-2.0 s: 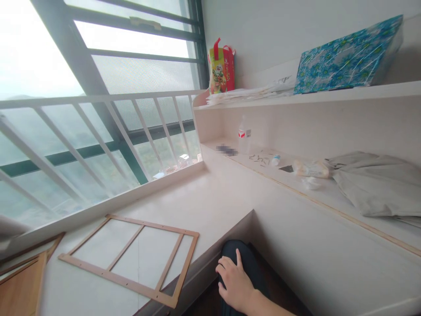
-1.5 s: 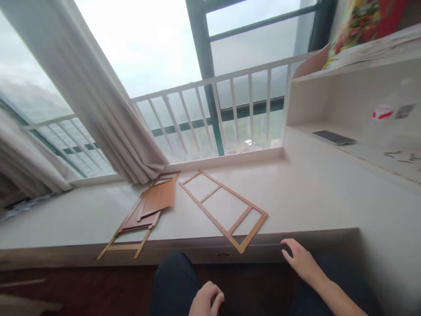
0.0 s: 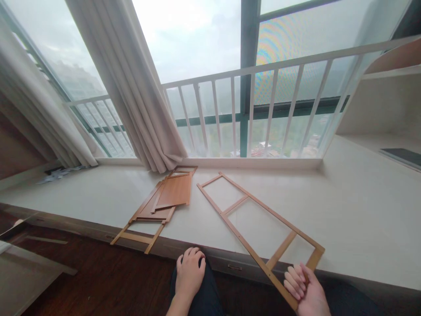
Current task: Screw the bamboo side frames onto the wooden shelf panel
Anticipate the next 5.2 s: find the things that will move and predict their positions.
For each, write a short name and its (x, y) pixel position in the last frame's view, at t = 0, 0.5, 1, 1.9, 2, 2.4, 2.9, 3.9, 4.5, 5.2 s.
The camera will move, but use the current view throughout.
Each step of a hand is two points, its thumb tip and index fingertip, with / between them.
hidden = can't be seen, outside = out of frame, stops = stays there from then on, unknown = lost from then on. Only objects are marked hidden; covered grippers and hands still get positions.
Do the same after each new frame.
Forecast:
ladder-shaped bamboo side frame: (253, 226) (278, 216) (279, 211) (269, 202) stops
wooden shelf panel: (173, 192) (173, 192) (173, 192) (173, 192) (173, 192) (173, 192) (173, 192) (174, 181) (190, 175) (216, 207)
left hand: (202, 258)/(205, 259) (203, 257)/(206, 258) (204, 256)/(208, 257) (203, 258)/(206, 259) (203, 258)/(206, 259) (203, 258)/(206, 259) (197, 220)/(198, 223) (183, 188)/(185, 185) (180, 172)/(185, 169) (188, 201)/(193, 196)
right hand: (299, 262)/(305, 283) (319, 268)/(329, 295) (311, 269)/(321, 296) (292, 246)/(297, 263) (291, 245)/(296, 261) (292, 241)/(295, 257) (293, 243)/(298, 263) (293, 241)/(296, 261) (293, 240)/(296, 259) (294, 239)/(295, 257)

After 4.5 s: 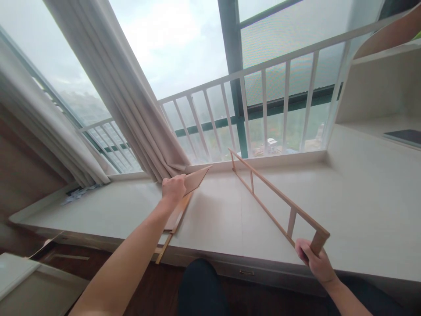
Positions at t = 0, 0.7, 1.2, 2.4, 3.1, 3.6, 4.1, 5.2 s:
ladder-shaped bamboo side frame: (269, 199) (268, 198) (268, 199) (278, 225) (269, 222) stops
wooden shelf panel: (191, 183) (219, 214) (225, 219) (216, 262) (218, 287) (214, 272) (264, 264) (268, 263)
left hand: (181, 181)/(185, 177) (190, 209)/(195, 203) (193, 213)/(197, 208) (182, 268)/(184, 262) (195, 299)/(197, 295) (194, 300)/(194, 295) (240, 281)/(241, 281) (244, 278)/(248, 284)
right hand: (299, 239)/(305, 259) (300, 238)/(304, 258) (298, 238)/(303, 258) (307, 274)/(306, 291) (287, 280)/(278, 288) (273, 301)/outside (306, 299)/(291, 311) (308, 297)/(309, 308)

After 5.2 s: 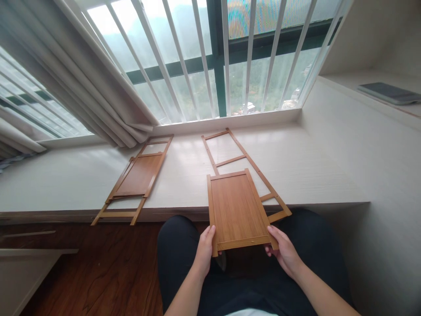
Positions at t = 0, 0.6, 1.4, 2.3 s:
ladder-shaped bamboo side frame: (241, 177) (241, 177) (241, 177) (255, 180)
right hand: (266, 227)/(265, 233) (268, 225)/(265, 232) (268, 222)/(264, 226) (292, 218)/(292, 225)

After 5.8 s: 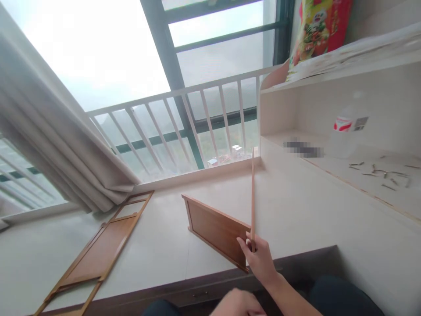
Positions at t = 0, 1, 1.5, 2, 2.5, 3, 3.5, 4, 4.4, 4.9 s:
ladder-shaped bamboo side frame: (253, 198) (265, 197) (265, 194) (261, 196) (255, 196) (256, 199) stops
wooden shelf panel: (218, 232) (228, 225) (226, 222) (218, 218) (210, 217) (207, 218) (205, 217) (205, 216) (207, 218) (208, 217)
right hand: (238, 237)/(244, 247) (260, 236)/(254, 230) (260, 232)/(255, 227) (258, 233)/(256, 219) (250, 234)/(251, 216) (245, 237)/(248, 214) (265, 252)/(257, 223) (391, 180)/(386, 175) (391, 182)/(384, 182) (400, 186)/(394, 185)

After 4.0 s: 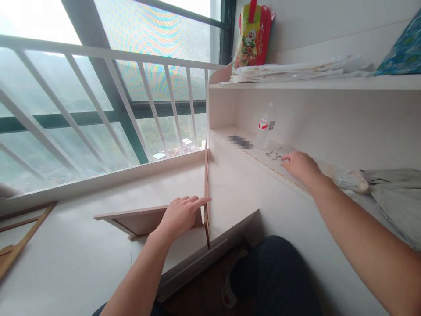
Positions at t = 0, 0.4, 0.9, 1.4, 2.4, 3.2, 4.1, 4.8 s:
wooden shelf panel: (151, 220) (154, 222) (156, 221) (157, 221) (159, 221) (159, 221) (158, 221) (161, 219)
small metal screw: hidden hidden hidden hidden (228, 192) (210, 200) stops
left hand: (192, 208)/(210, 201) (192, 209)/(210, 200) (192, 209)/(210, 200) (193, 209)/(210, 200) (200, 207)/(211, 200) (202, 205)/(211, 195) stops

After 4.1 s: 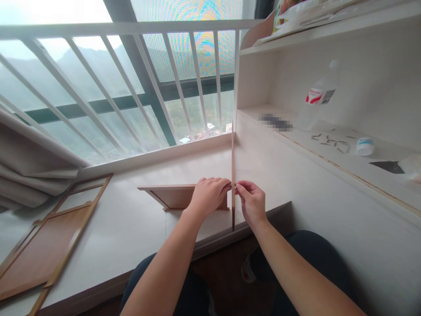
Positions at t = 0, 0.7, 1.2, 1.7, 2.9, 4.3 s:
left hand: (230, 187)/(230, 187) (231, 186)/(232, 187) (241, 193)/(239, 179) stops
right hand: (237, 184)/(239, 183) (238, 185)/(239, 183) (238, 186)/(238, 183) (239, 186)/(238, 183) (242, 188)/(241, 183) (238, 184)/(239, 192)

